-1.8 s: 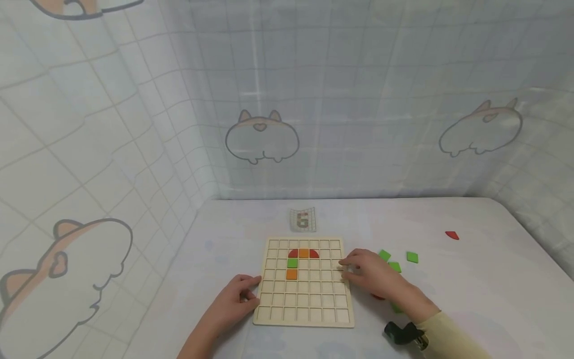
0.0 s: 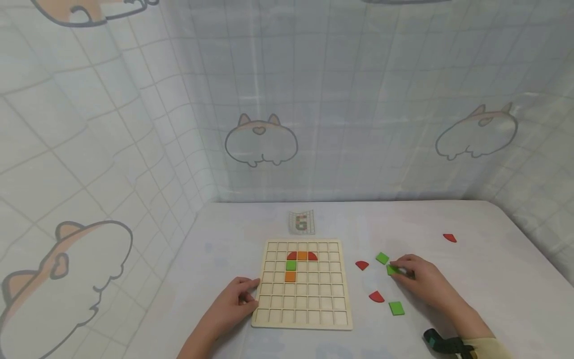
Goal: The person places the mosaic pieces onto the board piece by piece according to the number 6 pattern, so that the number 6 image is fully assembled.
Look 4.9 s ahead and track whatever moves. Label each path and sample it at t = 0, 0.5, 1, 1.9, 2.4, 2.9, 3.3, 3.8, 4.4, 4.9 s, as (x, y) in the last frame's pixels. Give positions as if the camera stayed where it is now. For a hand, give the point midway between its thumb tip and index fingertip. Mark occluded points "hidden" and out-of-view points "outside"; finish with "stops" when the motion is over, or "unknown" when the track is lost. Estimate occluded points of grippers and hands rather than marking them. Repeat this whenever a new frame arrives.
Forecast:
green square mosaic tile: (393, 270) (392, 270) (381, 264) (339, 265) (320, 267) (307, 274) (304, 277) stops
right hand: (385, 275) (385, 275) (374, 270) (330, 270) (312, 274) (299, 278) (294, 281) (293, 281) (298, 280) (310, 278)

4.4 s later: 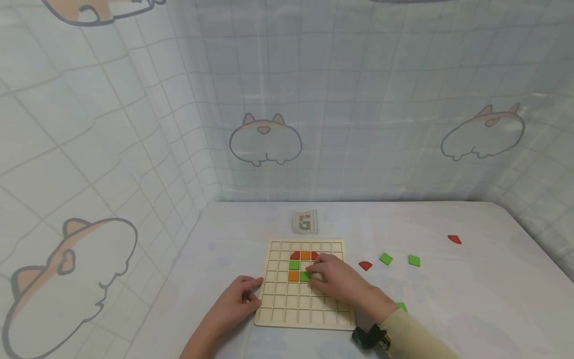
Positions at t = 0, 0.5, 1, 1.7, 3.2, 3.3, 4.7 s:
red quarter-circle mosaic tile: (365, 265) (365, 265) (365, 265) (365, 265) (364, 265) (361, 265) (330, 268)
right hand: (300, 280) (313, 278) (329, 273) (354, 269) (353, 271) (350, 271) (319, 275)

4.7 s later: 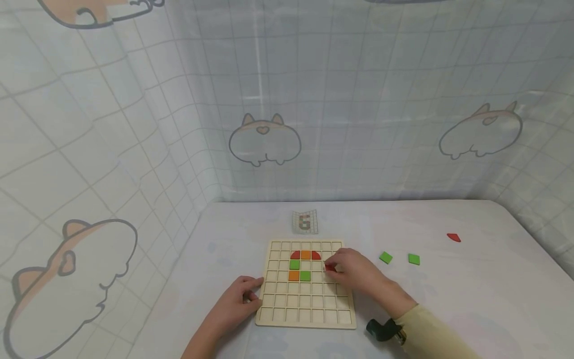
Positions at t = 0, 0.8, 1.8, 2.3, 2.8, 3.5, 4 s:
red quarter-circle mosaic tile: (330, 267) (316, 275) stops
right hand: (319, 274) (305, 282) (320, 278) (331, 274) (357, 271) (379, 285) (388, 298)

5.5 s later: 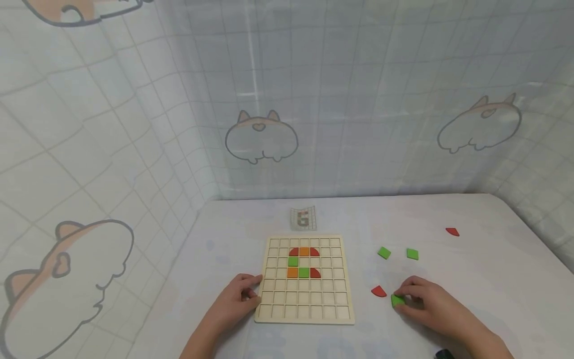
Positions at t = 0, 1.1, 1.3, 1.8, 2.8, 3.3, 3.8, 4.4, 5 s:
green square mosaic tile: (398, 300) (365, 283) (360, 281) (341, 277) (319, 283) stops
right hand: (388, 308) (357, 292) (351, 290) (333, 285) (310, 288) (306, 291) (306, 290) (308, 290) (313, 287)

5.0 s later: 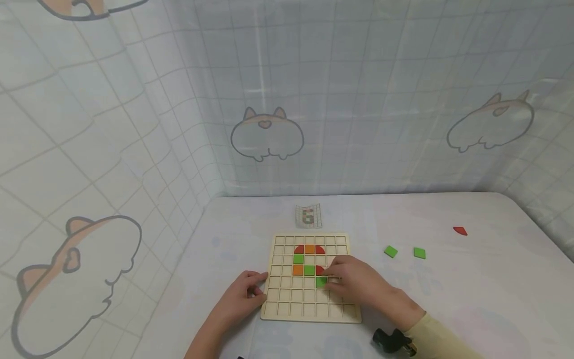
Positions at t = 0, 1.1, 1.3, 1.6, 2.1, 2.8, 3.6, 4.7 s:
red quarter-circle mosaic tile: (385, 289) (385, 289) (385, 289) (385, 289) (386, 289) (388, 291) (387, 289) (361, 287)
right hand: (318, 286) (371, 277) (375, 284) (375, 292) (377, 296) (376, 295) (375, 295) (349, 293)

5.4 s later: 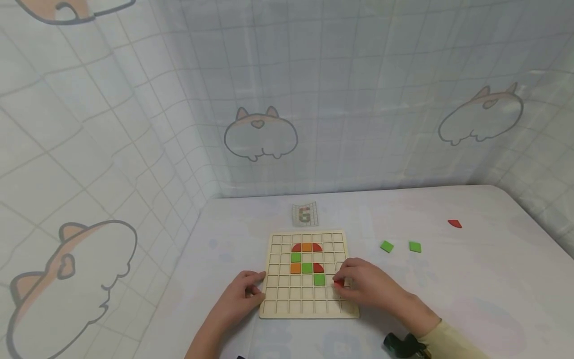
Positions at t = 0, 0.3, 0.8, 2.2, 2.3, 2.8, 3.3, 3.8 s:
red quarter-circle mosaic tile: (339, 284) (333, 285) (324, 288) (319, 291) stops
right hand: (328, 291) (321, 293) (312, 296) (309, 298) (310, 297) (328, 280) (344, 265) (360, 253)

